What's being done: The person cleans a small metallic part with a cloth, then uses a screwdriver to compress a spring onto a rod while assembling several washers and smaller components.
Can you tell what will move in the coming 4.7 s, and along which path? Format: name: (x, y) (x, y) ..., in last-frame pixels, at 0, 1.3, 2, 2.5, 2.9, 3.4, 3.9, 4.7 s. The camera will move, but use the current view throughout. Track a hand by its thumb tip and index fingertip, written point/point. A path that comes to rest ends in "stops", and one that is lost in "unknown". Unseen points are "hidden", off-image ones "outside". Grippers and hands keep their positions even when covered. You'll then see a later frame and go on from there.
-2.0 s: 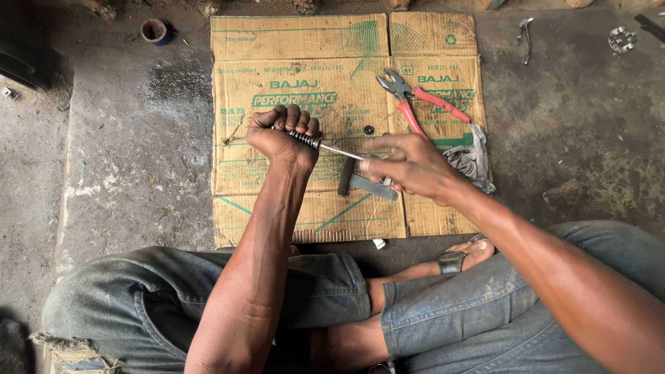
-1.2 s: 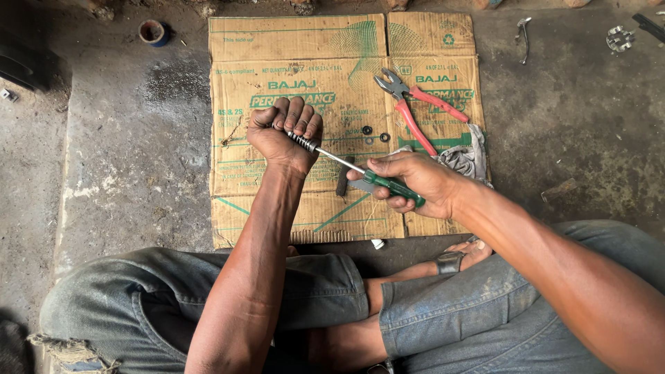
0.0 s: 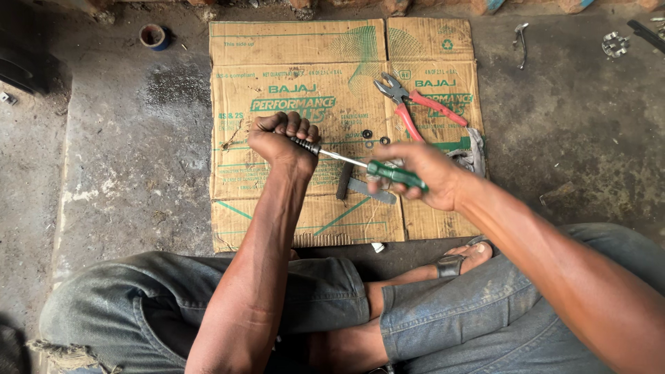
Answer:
large green-handled screwdriver: (371, 167) (371, 164) (372, 162) (372, 160) (370, 162) (372, 164) (373, 161) (406, 146)
dirty white cloth: (469, 161) (469, 161) (469, 161) (469, 161) (469, 161) (469, 161) (469, 161) (425, 178)
right hand: (379, 151)/(366, 170) (387, 158)/(370, 150) (374, 175)/(373, 143) (381, 171)/(374, 135) (378, 170)/(368, 143) (390, 160)/(371, 140) (384, 176)/(373, 153) (401, 167)/(401, 149)

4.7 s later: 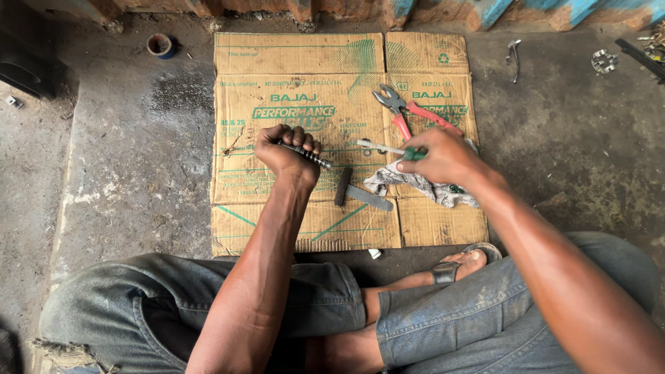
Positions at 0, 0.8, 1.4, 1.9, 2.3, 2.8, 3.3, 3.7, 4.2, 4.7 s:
large green-handled screwdriver: (405, 153) (404, 135) (399, 141) (379, 140) (386, 116) (370, 122) (371, 127) (393, 166) (417, 146) (362, 163)
metal piston rod: (291, 148) (296, 148) (307, 148) (295, 139) (299, 121) (325, 126) (324, 130) (317, 135) (317, 154) (338, 160)
coil spring with end cap: (316, 159) (322, 162) (333, 166) (350, 146) (366, 103) (349, 118) (344, 133) (336, 138) (346, 123) (346, 123)
dirty white cloth: (424, 184) (418, 183) (415, 187) (415, 187) (415, 187) (415, 187) (415, 187) (415, 187) (408, 183) (366, 166)
left hand: (279, 126)/(283, 140) (290, 128)/(294, 140) (298, 129)/(317, 126) (283, 122)/(295, 119) (321, 117)/(318, 117) (347, 123)/(346, 115) (345, 127)/(344, 130) (333, 128)/(332, 134) (306, 141)/(322, 141) (342, 158)/(356, 156)
right hand: (401, 173)/(401, 155) (386, 145)/(400, 157) (381, 155)/(398, 160) (359, 161)/(366, 155) (369, 115)/(360, 115) (352, 132)/(352, 130) (355, 141)/(358, 136) (389, 181)/(393, 165) (400, 161)/(405, 154) (353, 176)/(359, 153)

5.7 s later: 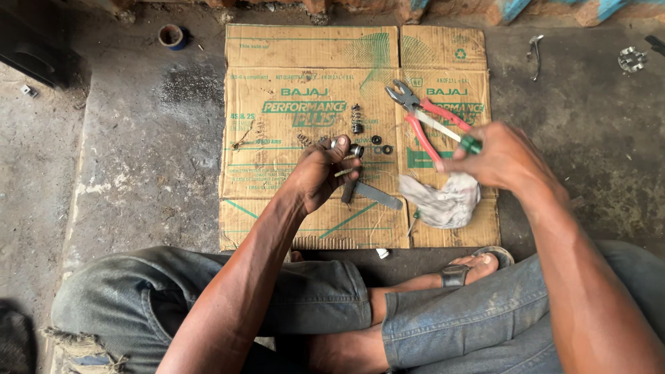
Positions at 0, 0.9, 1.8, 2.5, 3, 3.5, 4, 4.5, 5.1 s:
large green-handled screwdriver: (463, 140) (390, 144) (388, 144) (411, 134) (410, 146) stops
metal piston rod: (346, 149) (356, 154) (360, 156) (332, 142) (362, 155) stops
dirty white cloth: (443, 199) (458, 189) stops
black rubber seal: (361, 152) (372, 157) (377, 159) (391, 142) hidden hidden hidden hidden hidden
black rubber cup seal: (353, 150) (365, 156) (369, 158) (341, 144) (371, 158) stops
left hand: (344, 137)/(352, 146) (352, 143)/(359, 150) (357, 147)/(363, 154) (334, 133)/(338, 143) (360, 146)/(367, 151) (364, 149)/(366, 155) (368, 154)/(371, 159) (363, 151)/(367, 155) (363, 150)/(367, 155)
right hand: (440, 172)/(456, 164) (369, 166)/(378, 153) (373, 168)/(385, 155) (406, 145)/(415, 138) (371, 169)/(391, 127) (373, 167)/(389, 128) (373, 172)/(383, 136) (373, 176)/(376, 140) (371, 171)/(380, 136)

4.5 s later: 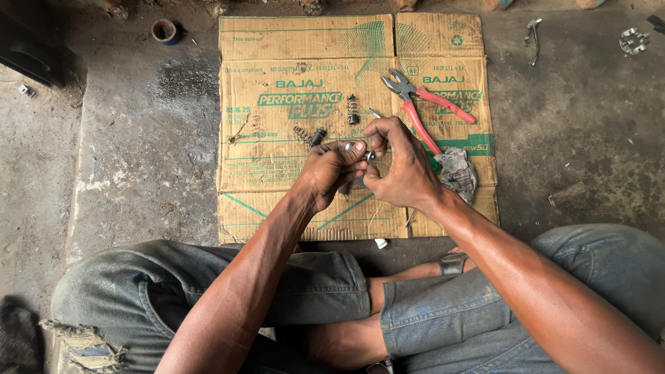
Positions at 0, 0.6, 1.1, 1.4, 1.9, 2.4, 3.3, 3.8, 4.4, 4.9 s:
metal piston rod: (359, 153) (360, 150) (359, 151) (359, 150) (359, 150) (359, 150) (360, 154) (360, 155) (352, 150) (331, 137)
black rubber cup seal: (368, 156) (369, 155) (368, 154) (367, 154) (368, 154) (368, 154) (368, 157) (369, 160) (361, 153) (340, 140)
left hand: (358, 144)/(363, 148) (358, 143)/(362, 148) (358, 143)/(362, 148) (358, 144)/(362, 148) (358, 143)/(363, 147) (358, 144)/(361, 149) (361, 146)/(364, 150) (361, 149)/(362, 153) (352, 144)/(354, 149) (332, 130)/(334, 133)
right hand: (368, 169)/(370, 133) (366, 164)/(374, 128) (366, 163)/(378, 130) (367, 162)/(378, 130) (369, 162)/(377, 131) (370, 161)/(376, 131) (365, 165)/(371, 136) (365, 167)/(367, 143) (373, 162)/(366, 144) (419, 188)/(402, 182)

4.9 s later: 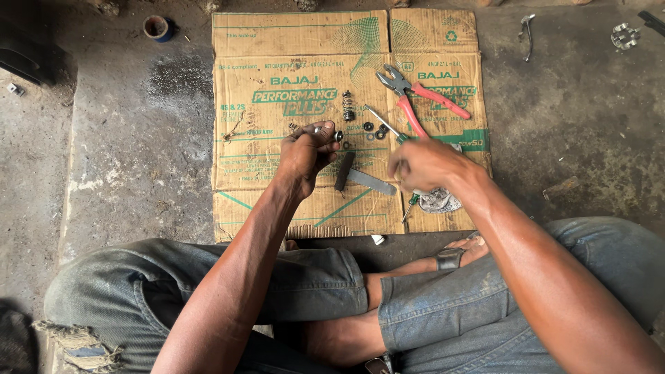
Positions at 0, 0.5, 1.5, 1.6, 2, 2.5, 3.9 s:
metal piston rod: (327, 133) (339, 140) (342, 148) (341, 148) (347, 156) (355, 170) (360, 174)
small green screwdriver: (412, 204) (400, 191) (364, 144) (359, 143) (362, 153) (375, 165) (372, 175)
left hand: (329, 126)/(331, 129) (333, 131)/(346, 123) (329, 127)/(354, 136) (330, 129)/(353, 138) (341, 135)/(356, 158) (358, 155)/(361, 179) (369, 167)/(365, 187)
right hand: (416, 184)/(399, 178) (401, 197)/(394, 189) (378, 152)/(368, 142) (364, 146)/(359, 135) (384, 159)/(367, 153) (378, 165)/(369, 164) (372, 174)/(381, 168)

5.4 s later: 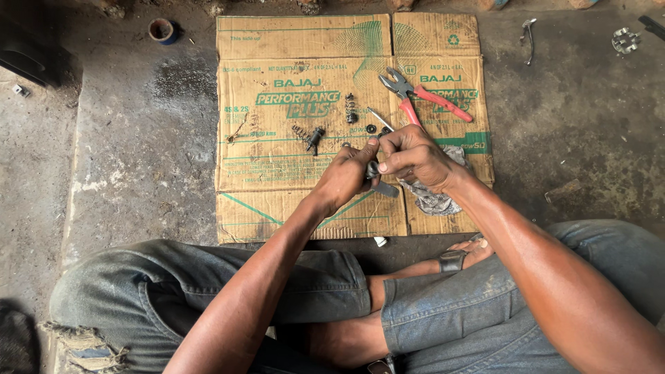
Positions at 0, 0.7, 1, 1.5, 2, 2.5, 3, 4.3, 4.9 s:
metal piston rod: (370, 169) (364, 158) (363, 150) (367, 164) (363, 151) (367, 149) (373, 161) (347, 149) (341, 144)
small green screwdriver: (384, 164) (386, 137) (386, 138) (387, 149) (384, 138) (384, 140) (389, 152) (385, 143) (406, 160)
black rubber cup seal: (372, 168) (371, 154) (369, 148) (373, 164) (369, 150) (375, 148) (380, 159) (371, 139) (365, 129)
left hand: (375, 136)/(367, 185) (359, 140)/(358, 172) (362, 141)/(366, 160) (357, 168)/(362, 179) (354, 165)/(355, 156) (359, 158)/(368, 165) (370, 165)/(371, 178) (341, 147)/(353, 161) (336, 141)/(346, 146)
right hand: (382, 165)/(405, 161) (379, 148)/(393, 148) (380, 145)/(395, 148) (381, 153)/(399, 155) (377, 143)/(397, 147) (385, 141)/(404, 146) (386, 143)/(393, 154) (384, 131)/(384, 152) (395, 175)/(404, 163)

